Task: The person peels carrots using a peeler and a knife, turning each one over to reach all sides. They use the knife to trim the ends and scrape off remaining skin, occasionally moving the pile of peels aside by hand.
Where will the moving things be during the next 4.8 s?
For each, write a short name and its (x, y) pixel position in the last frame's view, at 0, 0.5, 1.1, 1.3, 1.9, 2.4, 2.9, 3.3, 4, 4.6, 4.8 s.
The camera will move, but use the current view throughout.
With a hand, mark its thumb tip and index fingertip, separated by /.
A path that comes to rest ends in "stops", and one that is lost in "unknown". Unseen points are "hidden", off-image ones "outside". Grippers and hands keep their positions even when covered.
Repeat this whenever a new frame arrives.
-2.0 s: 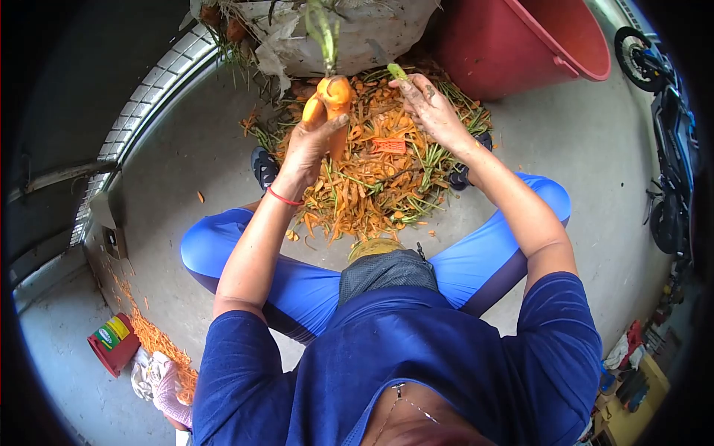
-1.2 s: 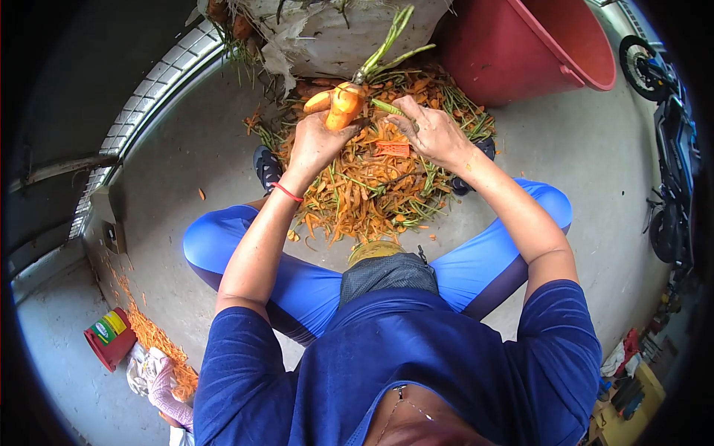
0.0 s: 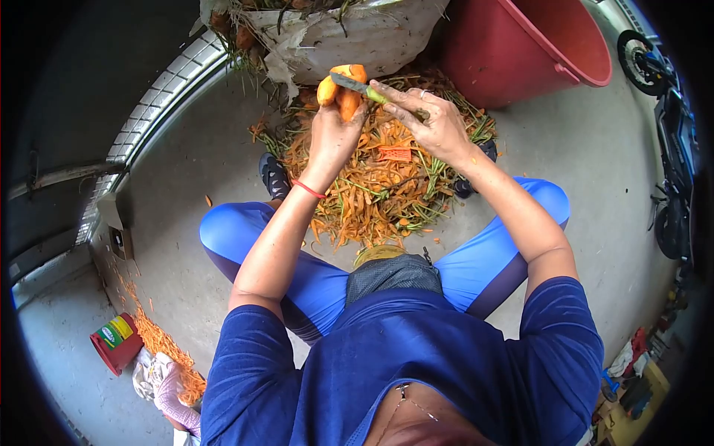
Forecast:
forked carrot: (347, 89) (352, 94) (350, 82) (329, 82) (315, 80) (329, 79) (311, 83) (303, 77) (306, 73) stops
green-handled knife: (371, 94) (416, 47) (399, 53) (377, 64) (371, 72) (378, 81) (374, 67) (362, 83) (372, 75) (367, 79) (367, 80)
left hand: (363, 104)/(352, 99) (370, 115)/(351, 94) (352, 91)/(349, 71) (361, 86)/(352, 70) (340, 87)/(311, 77) (350, 93)/(328, 85) (293, 70)/(310, 69) (285, 69)/(304, 68) (297, 68)/(308, 70) (303, 74)/(308, 66) (304, 72)/(310, 64)
right hand: (392, 112)/(378, 84) (427, 60)/(421, 47) (395, 76)/(388, 77) (378, 76)/(367, 86) (384, 83)/(387, 80) (392, 93)/(398, 83) (393, 68)/(383, 95) (375, 95)/(372, 84) (388, 80)/(378, 100) (384, 82)/(377, 106) (383, 82)/(378, 106)

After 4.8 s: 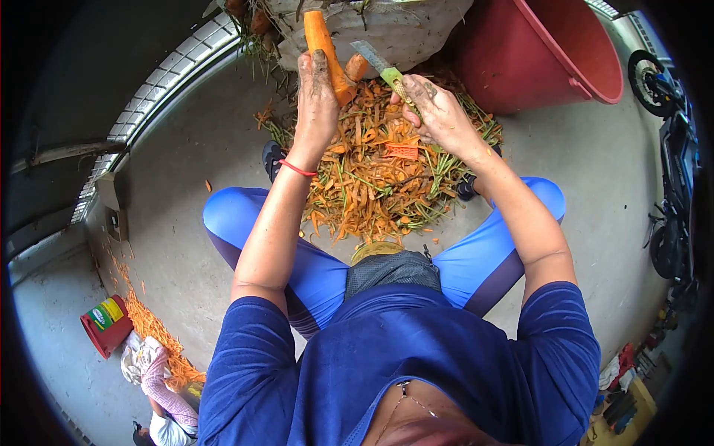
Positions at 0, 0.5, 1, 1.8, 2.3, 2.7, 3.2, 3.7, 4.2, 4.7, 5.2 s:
forked carrot: (329, 60) (330, 59) (334, 56) (329, 60) (328, 51) (337, 55) (339, 55) (341, 58) (372, 80) stops
green-handled knife: (389, 75) (391, 75) (380, 91) (380, 99) (399, 74) (401, 72) (399, 74) (383, 89) (415, 67) stops
left hand: (326, 61)/(331, 53) (329, 65)/(332, 57) (334, 61)/(335, 55) (321, 61)/(329, 58) (339, 65)/(320, 49) (349, 73)/(322, 50) (349, 72)/(332, 53) (354, 76)/(328, 49) (374, 87)/(373, 68) stops
right hand: (407, 79)/(397, 102) (407, 79)/(399, 102) (396, 98)/(392, 117) (390, 107)/(393, 121) (415, 82)/(411, 102) (417, 84)/(412, 93) (413, 81)/(413, 105) (401, 101)/(399, 99) (432, 79)/(424, 94) (429, 78)/(419, 99) (429, 77)/(421, 100)

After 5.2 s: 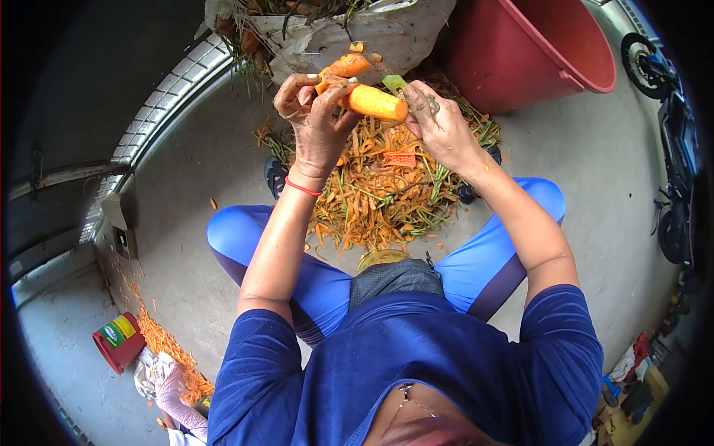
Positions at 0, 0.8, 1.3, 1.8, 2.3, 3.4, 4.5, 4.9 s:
forked carrot: (358, 96) (366, 100) (368, 98) (368, 103) (368, 107) (378, 116) (318, 65) (319, 69)
green-handled knife: (393, 83) (383, 92) (389, 85) (382, 93) (396, 92) (404, 106) (378, 85) (375, 86)
left hand: (361, 105)/(350, 86) (362, 108)/(365, 96) (362, 106)/(368, 89) (363, 114)/(373, 97) (364, 114)/(375, 105) (372, 120)/(390, 110) (328, 73)/(304, 53) (325, 78)/(317, 59)
right hand: (409, 89)/(405, 112) (398, 104)/(398, 102) (404, 99)/(405, 97) (393, 105)/(393, 107) (409, 105)/(399, 87) (422, 109)/(410, 103) (392, 92)/(378, 78) (388, 93)/(380, 80)

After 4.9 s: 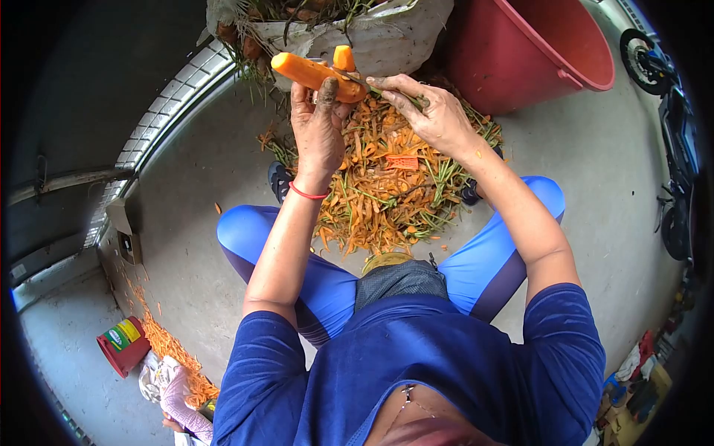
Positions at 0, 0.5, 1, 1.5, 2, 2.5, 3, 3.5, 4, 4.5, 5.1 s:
forked carrot: (320, 75) (330, 90) (319, 85) (316, 80) (306, 73) (347, 102) (320, 87) (322, 104) (327, 106) (329, 106) (315, 102)
green-handled knife: (375, 90) (377, 93) (378, 88) (374, 99) (385, 90) (381, 85) (410, 79) (349, 111) (354, 100) (355, 103) (362, 93)
left hand: (326, 84)/(318, 65) (314, 82)/(339, 83) (300, 78)/(322, 69) (295, 78)/(317, 60) (295, 78)/(298, 57) (339, 89)/(373, 90) (297, 70)/(303, 59) (287, 78)/(305, 55) (293, 81)/(313, 66) (289, 81)/(306, 67) (278, 84)/(303, 73)
right hand: (388, 97)/(380, 85) (393, 102)/(380, 86) (395, 90)/(378, 85) (389, 99)/(373, 97) (399, 89)/(381, 86) (379, 102)/(377, 82) (397, 107)/(389, 73) (364, 119)/(352, 105) (365, 109)/(357, 96) (367, 110)/(359, 99) (377, 97)/(371, 96)

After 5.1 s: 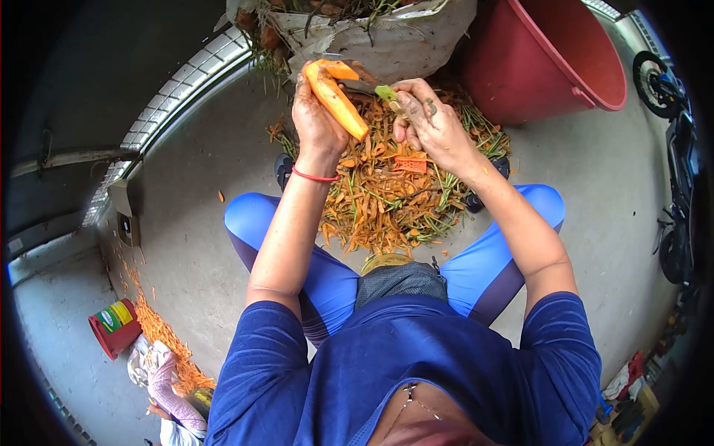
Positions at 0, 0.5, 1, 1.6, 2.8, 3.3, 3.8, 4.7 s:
forked carrot: (334, 97) (344, 90) (388, 98) (337, 70) (330, 71) (314, 69) (326, 70) (329, 73)
green-handled knife: (384, 93) (395, 81) (432, 45) (379, 97) (376, 101) (382, 113) (381, 111) (369, 127)
left hand: (298, 76)/(324, 67) (298, 76)/(321, 63) (342, 71)/(408, 89) (280, 77)/(342, 59) (308, 77)/(339, 70) (264, 86)/(319, 54) (264, 86)/(336, 55) (282, 100)/(336, 67)
right hand: (399, 97)/(391, 97) (387, 115)/(380, 94) (430, 69)/(412, 54) (393, 100)/(389, 122) (387, 113)/(367, 91) (400, 113)/(382, 113) (397, 113)/(384, 105) (383, 126)/(370, 128)

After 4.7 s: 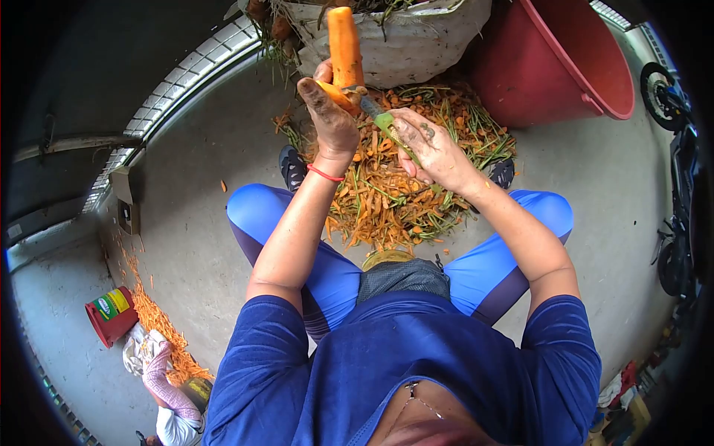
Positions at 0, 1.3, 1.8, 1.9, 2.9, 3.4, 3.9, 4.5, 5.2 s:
forked carrot: (346, 64) (350, 61) (363, 63) (362, 63) (413, 97) hidden hidden hidden hidden
green-handled knife: (384, 120) (403, 105) (388, 120) (387, 120) (453, 66) (599, 84) (539, 102) (437, 158) (452, 142)
orange plastic peeler: (417, 161) (417, 161) (417, 161) (417, 161) (417, 161) (417, 161) (417, 161) (417, 161) (436, 141)
pile of carrot peels and stems: (394, 175) (394, 175) (394, 175) (394, 175) (394, 175) (394, 175) (394, 175) (391, 160) (401, 160)
left hand: (298, 87)/(352, 58) (306, 83)/(354, 63) (321, 93)/(360, 67) (318, 93)/(359, 67) (415, 117)/(409, 108) (398, 91)/(398, 89) (369, 140)/(361, 133) (384, 219)/(386, 195) (391, 210)/(406, 197)
right hand: (399, 120)/(384, 121) (418, 120)/(411, 96) (403, 132)/(393, 121) (401, 134)/(390, 127) (436, 87)/(436, 90) (599, 63)/(593, 64) (519, 93)/(518, 92) (434, 167)/(441, 153) (450, 146)/(454, 138)

